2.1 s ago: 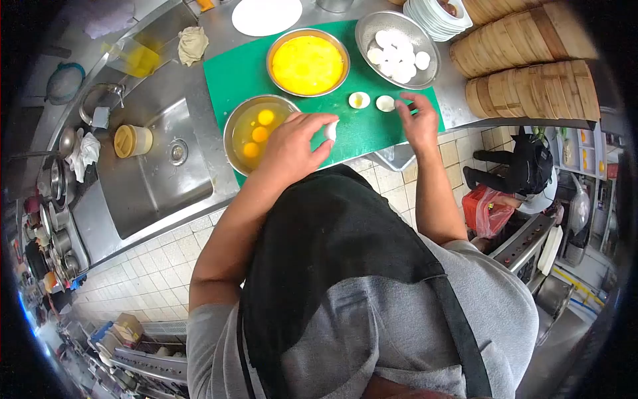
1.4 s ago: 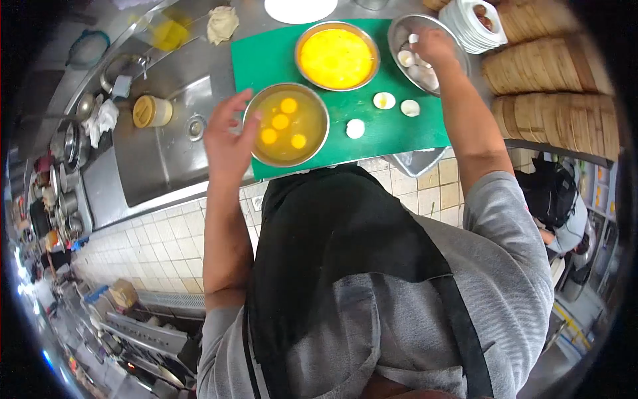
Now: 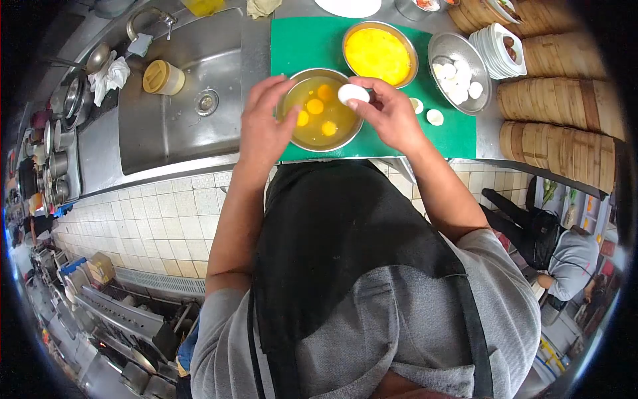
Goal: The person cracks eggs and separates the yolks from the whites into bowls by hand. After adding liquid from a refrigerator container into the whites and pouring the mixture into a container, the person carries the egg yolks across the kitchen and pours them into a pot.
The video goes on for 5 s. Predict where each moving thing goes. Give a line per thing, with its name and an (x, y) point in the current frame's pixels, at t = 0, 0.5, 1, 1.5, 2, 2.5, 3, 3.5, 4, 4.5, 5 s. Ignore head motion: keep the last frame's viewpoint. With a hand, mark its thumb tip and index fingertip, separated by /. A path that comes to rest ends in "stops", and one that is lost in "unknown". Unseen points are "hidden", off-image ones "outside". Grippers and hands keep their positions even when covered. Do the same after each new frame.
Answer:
white egg: (353, 95) (332, 99) (329, 102) (326, 102) (349, 79) (433, 54) hidden hidden hidden hidden hidden
white egg: hidden hidden hidden hidden hidden hidden hidden (469, 55) (376, 94) (370, 98) (366, 102)
left hand: (292, 104)/(289, 80) (328, 108)/(330, 87) (328, 111)/(323, 96) (327, 112)/(323, 97) (304, 109)/(316, 88) (335, 106)/(335, 69) (290, 113)/(270, 77) (275, 111)/(256, 83) (280, 113)/(276, 97) stops
right hand: (352, 104)/(351, 84) (338, 91)/(335, 90) (335, 111)/(333, 93) (338, 107)/(332, 92) (364, 99)/(346, 79) (425, 56)/(433, 45) (464, 65)/(467, 66) (464, 58)/(475, 52) (378, 108)/(382, 81) (372, 111)/(375, 85) (373, 112)/(371, 90)

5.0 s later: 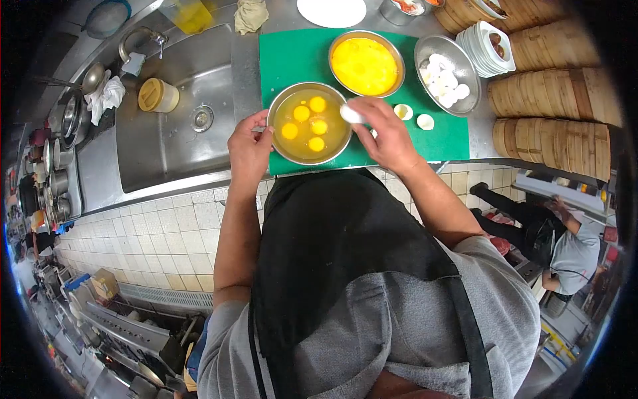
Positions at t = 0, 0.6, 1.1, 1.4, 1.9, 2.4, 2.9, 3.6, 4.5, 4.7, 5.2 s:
white egg: (353, 114) (351, 110) (398, 115) (406, 124) (356, 112) (335, 103) (319, 107) (316, 111) (442, 65) hidden hidden
left hand: (272, 128)/(268, 114) (318, 121)/(320, 93) (389, 104)/(391, 76) (437, 69)/(442, 48) (272, 104)/(271, 95) (311, 115)/(318, 90) (312, 118)/(314, 99) (311, 121)/(310, 103) (283, 126)/(282, 103) (287, 146)/(285, 124) (286, 125)/(285, 122)
right hand: (360, 123)/(357, 102) (354, 119)/(351, 98) (403, 125)/(398, 104) (403, 135)/(405, 115) (359, 124)/(356, 102) (340, 105)/(334, 92) (324, 116)/(318, 97) (331, 115)/(320, 100) (438, 69)/(439, 59) (455, 64)/(464, 61) (362, 112)/(363, 93)

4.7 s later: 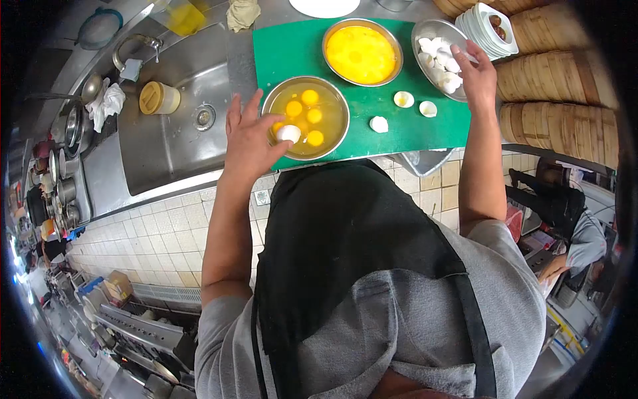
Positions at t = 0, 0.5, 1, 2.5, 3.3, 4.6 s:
white egg: hidden hidden hidden (343, 107) (316, 102) (309, 105)
left hand: (285, 141)/(281, 119) (282, 120)/(280, 117) (315, 104)/(314, 80) (260, 123)/(259, 110) (315, 115)/(316, 91) (293, 122)/(297, 101)
right hand: (453, 48)/(464, 44) (357, 102)/(358, 82) (448, 46)/(450, 44) (347, 120)/(345, 95) (321, 101)/(316, 95) (337, 109)/(312, 96)

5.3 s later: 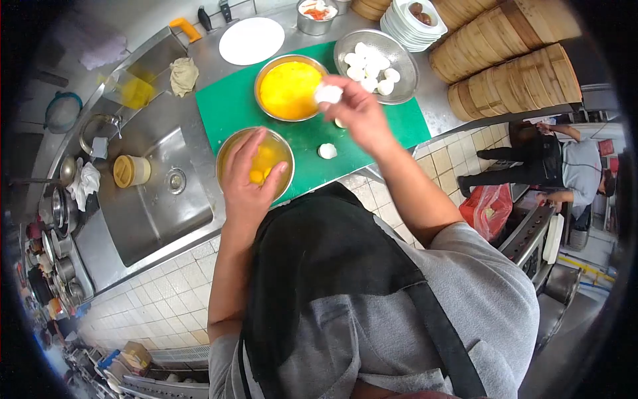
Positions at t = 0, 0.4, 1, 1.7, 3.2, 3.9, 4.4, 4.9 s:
white egg: hidden hidden (382, 43) (281, 153) (260, 159) (252, 163) (263, 142) (349, 75)
left hand: (282, 164)/(264, 131) (238, 176)/(216, 153) (218, 183)/(205, 170) (221, 180)/(214, 170) (260, 168)/(252, 155) (255, 169)/(252, 154) (224, 176)/(217, 156) (317, 137)/(301, 96)
right hand: (324, 103)/(324, 81) (389, 62)/(387, 56) (386, 49)/(385, 37) (289, 159)/(277, 143) (269, 161)/(258, 147) (270, 161)/(248, 152) (275, 150)/(265, 133) (355, 80)/(351, 66)

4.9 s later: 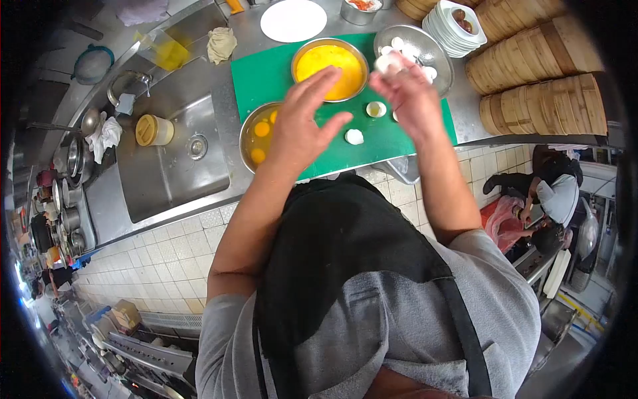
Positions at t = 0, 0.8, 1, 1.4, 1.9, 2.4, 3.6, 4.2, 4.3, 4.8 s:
eggshell half with yellow residue: (376, 110) (371, 108) (350, 101) (364, 113) (360, 123) stops
egg yolk: hidden (256, 155) (256, 155) (256, 155) (256, 155) (256, 155) (257, 121) (302, 48) (322, 40) hidden
left hand: (349, 116)/(340, 73) (230, 162)/(219, 149) (233, 160)/(223, 147) (227, 161)/(218, 148) (223, 158)/(222, 147) (233, 161)/(236, 151) stops
right hand: (394, 69)/(391, 57) (377, 117)/(373, 98) (356, 114)/(353, 90) (370, 122)/(366, 100) (251, 130)/(254, 133) (244, 132)/(251, 141) (251, 99)/(239, 112) (309, 16)/(289, 26) (325, 19)/(307, 25) (271, 84)/(270, 84)

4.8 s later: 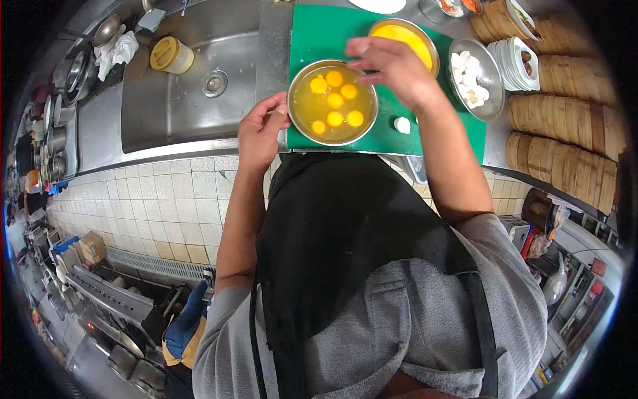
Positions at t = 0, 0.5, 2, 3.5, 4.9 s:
egg yolk: hidden hidden hidden (317, 82) (303, 93)
right hand: (364, 43)/(354, 43) (319, 68)/(321, 74) (316, 69)/(303, 77) (428, 28)/(408, 28) (319, 74)/(308, 78)

